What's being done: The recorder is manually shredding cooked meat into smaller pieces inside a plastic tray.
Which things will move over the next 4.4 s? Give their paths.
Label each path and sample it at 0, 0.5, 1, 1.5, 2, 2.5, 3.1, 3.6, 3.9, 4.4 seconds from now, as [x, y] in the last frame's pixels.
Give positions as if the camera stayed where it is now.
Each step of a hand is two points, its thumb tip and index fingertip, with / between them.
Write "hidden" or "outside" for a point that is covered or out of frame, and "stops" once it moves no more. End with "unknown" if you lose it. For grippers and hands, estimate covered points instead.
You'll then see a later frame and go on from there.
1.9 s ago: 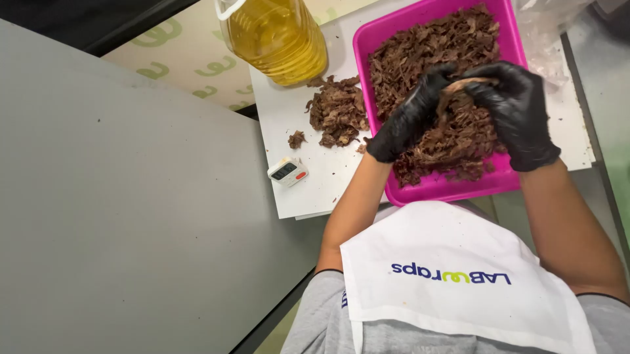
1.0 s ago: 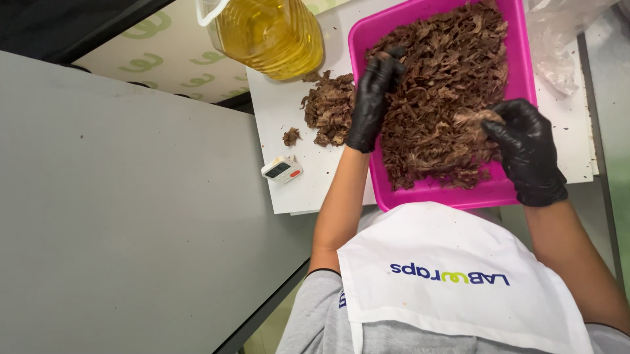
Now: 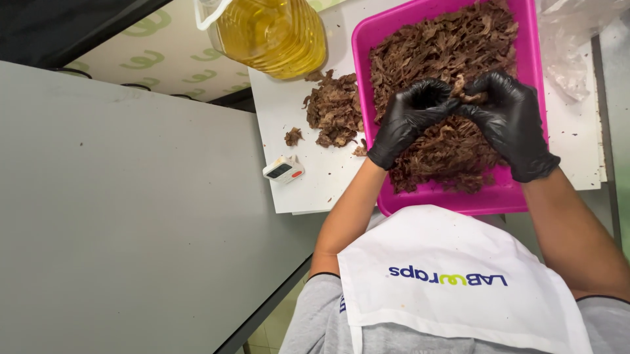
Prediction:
small piece of cooked meat: [466, 91] [488, 86] [453, 87] [475, 122] [459, 98] [461, 93] hidden hidden hidden hidden
left hand: [413, 86]/[440, 84] [401, 76]/[412, 63] [432, 89]/[437, 73] [369, 57]/[371, 51] [441, 96]/[441, 78] [414, 85]/[445, 81] [369, 67]/[382, 47] [415, 132]/[432, 131] [373, 111]/[375, 100] [366, 118]/[368, 106]
right hand: [456, 108]/[467, 93] [494, 85]/[491, 85] [467, 100]/[469, 89] [483, 126]/[486, 114] [464, 104]/[472, 97] [466, 98]/[470, 84] [493, 82]/[495, 68] [449, 135]/[444, 127] [450, 133]/[447, 115] [442, 184]/[438, 160]

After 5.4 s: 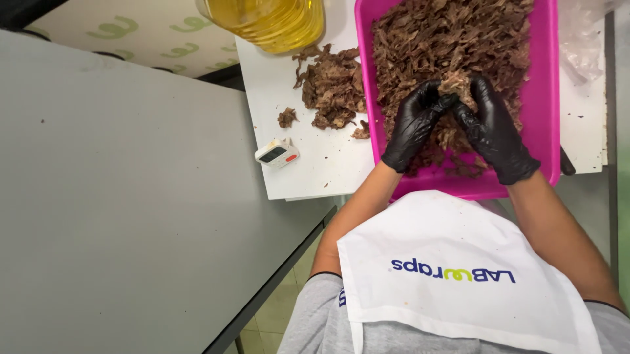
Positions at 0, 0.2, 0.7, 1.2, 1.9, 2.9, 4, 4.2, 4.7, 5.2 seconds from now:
chunk of cooked meat: [457, 88] [453, 78] [457, 72] [462, 85] [507, 121] [472, 68] [477, 82] [468, 81] [409, 124] [441, 53]
left hand: [445, 98]/[444, 81] [448, 96]/[445, 77] [446, 92]/[444, 73] [447, 87]/[449, 58] outside [429, 88]/[438, 104] [467, 101]/[466, 74] [457, 104]/[454, 83] [405, 131]/[408, 123] [455, 70]/[448, 47]
right hand: [457, 107]/[474, 71] [457, 99]/[473, 72] [464, 91]/[480, 66] [460, 106]/[478, 83] [518, 127]/[559, 110] [519, 23]/outside [488, 102]/[494, 92] [489, 89]/[494, 88] [585, 21]/[587, 13] [475, 103]/[477, 102]

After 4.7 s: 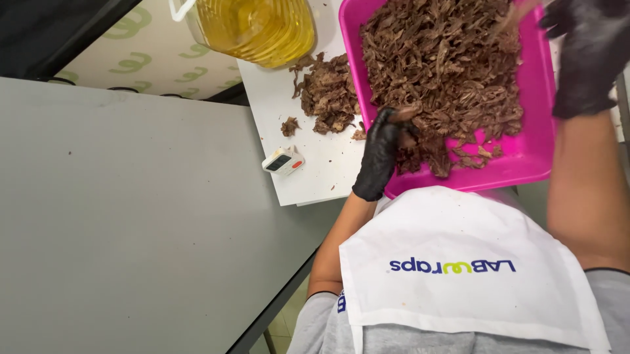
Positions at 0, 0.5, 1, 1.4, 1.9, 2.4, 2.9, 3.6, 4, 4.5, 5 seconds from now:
chunk of cooked meat: [405, 120] [424, 48] [439, 89] [442, 94] [393, 119] [440, 65] [458, 59] [426, 40] [428, 49] [393, 50] [403, 57]
left hand: [401, 127]/[405, 119] [439, 64]/[430, 41] [441, 93]/[442, 81] [449, 96]/[446, 79] [396, 115]/[406, 100] [425, 73]/[437, 73] [434, 58]/[455, 52] [437, 46]/[437, 29] [429, 62]/[434, 46] [387, 56]/[396, 41] [389, 51]/[396, 27]
right hand: outside [460, 94]/[463, 92] [462, 76]/[466, 67] [454, 76]/[461, 75] [552, 17]/[553, 13] [486, 38]/[492, 41] [470, 54]/[475, 41] [446, 54]/[448, 40] [459, 55]/[453, 47] [525, 8]/outside [452, 42]/[449, 38]

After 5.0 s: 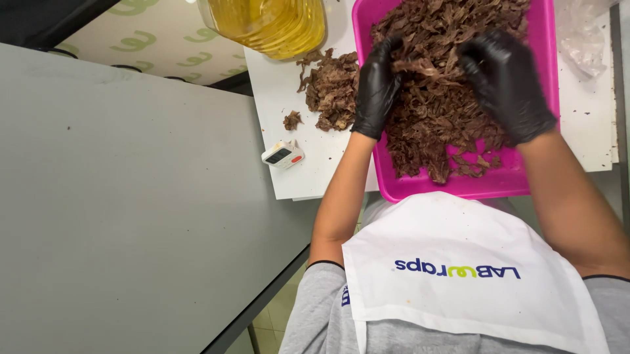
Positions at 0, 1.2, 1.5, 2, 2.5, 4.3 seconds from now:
chunk of cooked meat: [415, 67] [430, 63] [458, 49] [451, 48] [450, 59] [401, 41]
left hand: [402, 60]/[412, 37] [424, 52]/[419, 24] [410, 76]/[431, 51] [438, 65]/[442, 47] [440, 66]/[447, 52] [404, 49]/[402, 38]
right hand: [465, 56]/[462, 51] [441, 67]/[443, 54] [467, 48]/[473, 34] [477, 63]/[481, 65] [461, 67]/[465, 63] [579, 75]/[586, 72]

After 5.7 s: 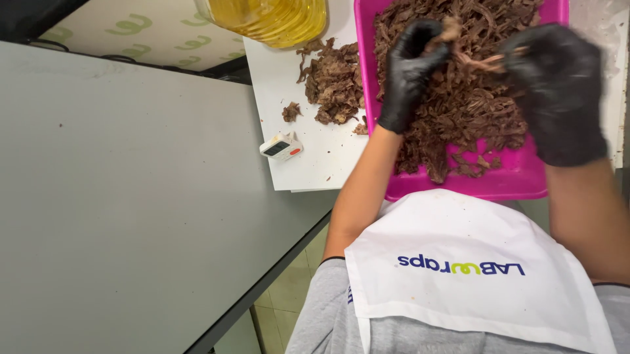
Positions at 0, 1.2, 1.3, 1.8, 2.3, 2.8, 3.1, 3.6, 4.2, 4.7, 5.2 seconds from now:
chunk of cooked meat: [448, 37] [423, 32] [425, 30] [455, 41] [461, 61] [451, 64] [455, 67] hidden hidden [472, 42] [490, 27]
left hand: [447, 48]/[444, 31] [417, 54]/[417, 41] [421, 53]/[423, 40] [437, 65]/[438, 44] [407, 75]/[442, 54] [406, 79]/[434, 61] [446, 77]/[449, 62] [420, 92]/[422, 77] [432, 92]/[434, 82] [459, 56]/[463, 46] [470, 32]/[487, 23]
right hand: [506, 61]/[509, 58] [500, 15]/[482, 8] [479, 28]/[467, 18] [457, 56]/[460, 42] [470, 58]/[479, 51] [464, 77]/[463, 62] [465, 74]/[466, 71] [409, 48]/[401, 43] [354, 50]/[335, 48] [472, 65]/[473, 50] [524, 5]/[531, 5]

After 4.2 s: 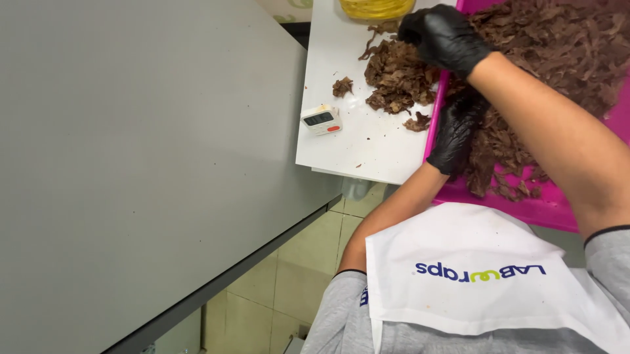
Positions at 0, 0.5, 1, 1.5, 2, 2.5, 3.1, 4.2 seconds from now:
chunk of cooked meat: hidden [560, 56] [584, 45] [522, 40] [552, 44] [534, 53] hidden hidden
left hand: [482, 105]/[485, 96] [536, 69]/[542, 60] [565, 44]/[581, 40] [506, 11]/[514, 22] [539, 51]/[538, 43] [521, 61]/[530, 57] [498, 40]/[502, 36] [479, 63]/[492, 41]
right hand: [421, 41]/[402, 34] [558, 78]/[563, 63] [625, 30]/outside [621, 41]/outside [560, 57]/[560, 60] [543, 64]/[545, 64] [558, 71]/[555, 61] unknown

